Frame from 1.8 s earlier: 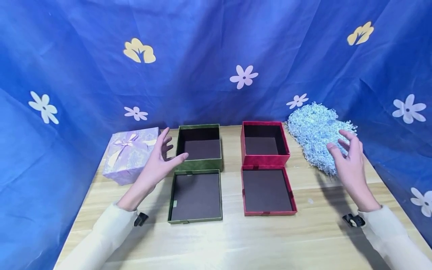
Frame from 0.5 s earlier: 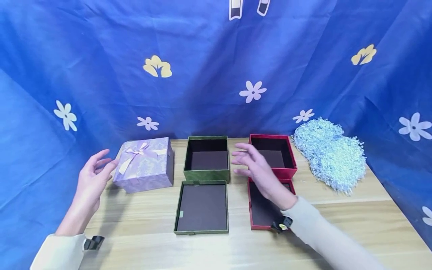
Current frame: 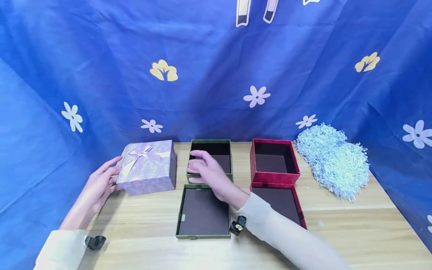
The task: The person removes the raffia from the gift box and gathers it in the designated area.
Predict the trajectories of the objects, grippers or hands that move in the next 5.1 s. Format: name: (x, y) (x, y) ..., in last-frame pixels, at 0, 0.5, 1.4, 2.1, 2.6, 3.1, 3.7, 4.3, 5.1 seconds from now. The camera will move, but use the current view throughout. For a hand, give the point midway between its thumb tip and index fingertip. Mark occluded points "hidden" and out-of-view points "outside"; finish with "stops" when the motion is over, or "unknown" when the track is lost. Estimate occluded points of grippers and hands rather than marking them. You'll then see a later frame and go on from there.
purple gift box lid with ribbon bow: (145, 163) (145, 162) (145, 158) (143, 149) (138, 149) (127, 159) (117, 198) (133, 215) (140, 213)
left hand: (108, 162) (111, 161) (114, 153) (108, 147) (99, 161) (87, 167) (75, 191) (94, 216) (104, 212)
right hand: (178, 158) (155, 158) (157, 155) (156, 148) (153, 153) (150, 163) (142, 188) (142, 212) (142, 214)

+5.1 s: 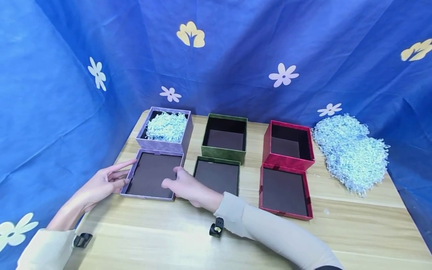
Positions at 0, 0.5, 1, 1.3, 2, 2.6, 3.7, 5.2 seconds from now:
clump of light blue raffia: (167, 127) (167, 127) (167, 127) (167, 127) (163, 127) (157, 125) (158, 124) (218, 113)
left hand: (120, 170) (115, 163) (119, 139) (127, 131) (136, 128) (137, 127) (135, 131) (139, 122)
right hand: (156, 177) (157, 162) (154, 125) (151, 118) (150, 123) (143, 125) (147, 117) (210, 105)

